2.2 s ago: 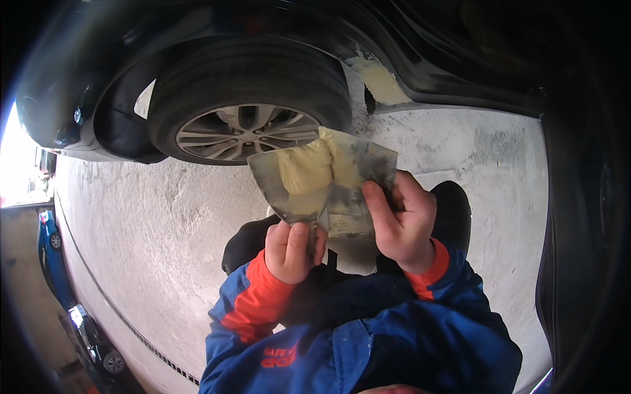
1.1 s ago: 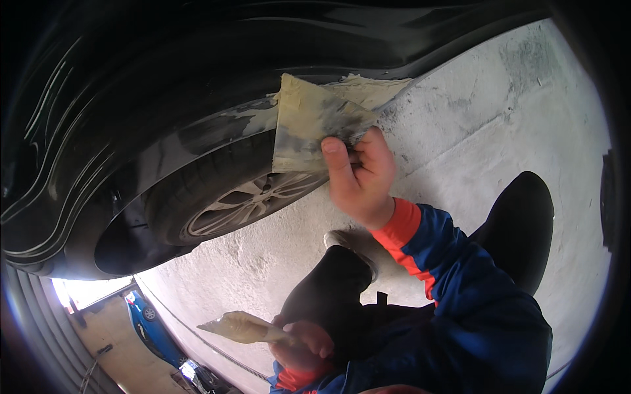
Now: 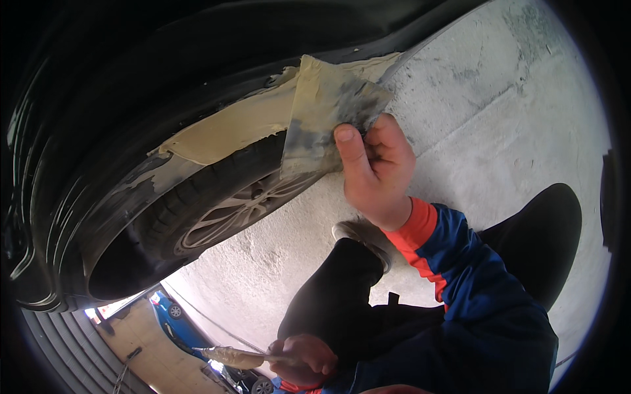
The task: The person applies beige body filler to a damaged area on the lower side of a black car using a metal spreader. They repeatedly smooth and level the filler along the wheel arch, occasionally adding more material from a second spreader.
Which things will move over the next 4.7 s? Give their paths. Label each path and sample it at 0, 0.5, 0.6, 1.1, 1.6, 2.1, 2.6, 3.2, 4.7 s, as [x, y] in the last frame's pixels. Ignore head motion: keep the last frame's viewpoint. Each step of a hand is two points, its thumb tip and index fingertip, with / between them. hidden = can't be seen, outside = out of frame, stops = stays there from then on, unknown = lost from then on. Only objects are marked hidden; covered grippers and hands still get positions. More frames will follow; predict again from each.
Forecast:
rectangular metal spreader: [328, 112] [347, 104] [351, 104] [368, 96] [384, 91] [425, 146] [341, 368] [261, 145] [347, 115]
wide putty knife loaded with filler: [233, 358] [236, 359] [236, 359] [234, 357] [232, 358] [232, 349] [236, 357] [242, 355] [235, 336]
left hand: [258, 365]/[259, 333] [267, 369]/[271, 336] [267, 370]/[273, 337] [265, 370]/[270, 336] [266, 367]/[269, 337] [264, 362]/[291, 347] [265, 365]/[297, 385] [265, 369]/[290, 365] [270, 348]/[294, 337]
right hand: [338, 133]/[341, 116] [355, 124]/[358, 106] [358, 123]/[362, 104] [372, 111]/[377, 98] [391, 100]/[394, 93] [434, 139]/[429, 155] [319, 361]/[328, 351] [278, 172]/[297, 155] [351, 124]/[367, 113]

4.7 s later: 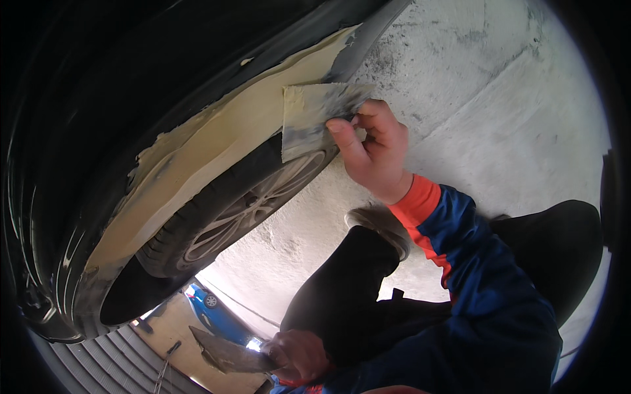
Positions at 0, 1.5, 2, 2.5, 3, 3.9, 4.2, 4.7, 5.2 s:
rectangular metal spreader: [317, 116] [251, 238] [254, 234] [291, 218] [327, 199] [382, 145] [393, 118] [375, 253] [278, 206]
wide putty knife loaded with filler: [229, 355] [241, 319] [235, 338] [235, 341] [234, 345] [236, 345] [237, 346] [292, 324] [237, 311]
left hand: [263, 362]/[280, 356] [258, 338]/[292, 337] [258, 346]/[278, 347] [266, 344]/[277, 351] [276, 345]/[284, 353] [271, 353]/[290, 351] [275, 355]/[292, 353] [297, 344]/[323, 337] [266, 337]/[280, 339]
right hand: [324, 126]/[342, 109] [288, 231]/[334, 249] [289, 218]/[334, 244] [332, 190]/[363, 224] [367, 165]/[387, 202] [415, 117]/[424, 152] [422, 97]/[427, 127] [383, 237]/[394, 230] [307, 201]/[338, 198]

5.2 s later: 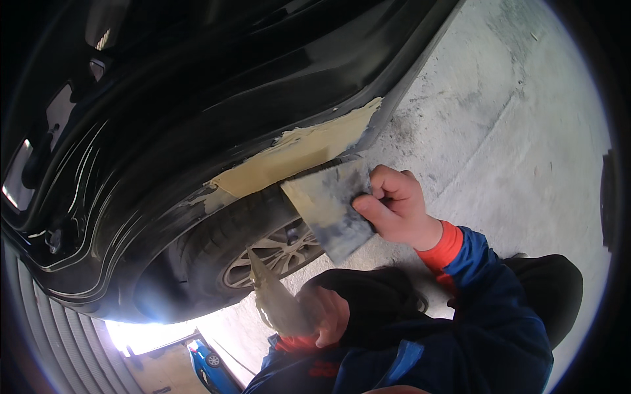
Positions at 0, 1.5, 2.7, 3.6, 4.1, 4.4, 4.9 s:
rectangular metal spreader: [331, 207] [352, 232] [411, 136] [383, 222] [332, 196] [264, 194] [281, 176]
wide putty knife loaded with filler: [278, 300] [306, 304] [284, 307] [317, 279] [283, 296] [274, 308] [275, 316]
left hand: [300, 329]/[313, 333] [318, 338]/[328, 339] [311, 328]/[327, 329] [303, 303]/[338, 315] [284, 321]/[324, 328] [278, 333]/[310, 336] [275, 339]/[311, 341]
right hand: [352, 202]/[372, 204] [367, 207]/[370, 220] [416, 133]/[413, 147] [368, 211]/[369, 228] [343, 193]/[362, 194] [280, 206]/[313, 204] [297, 182]/[323, 184]

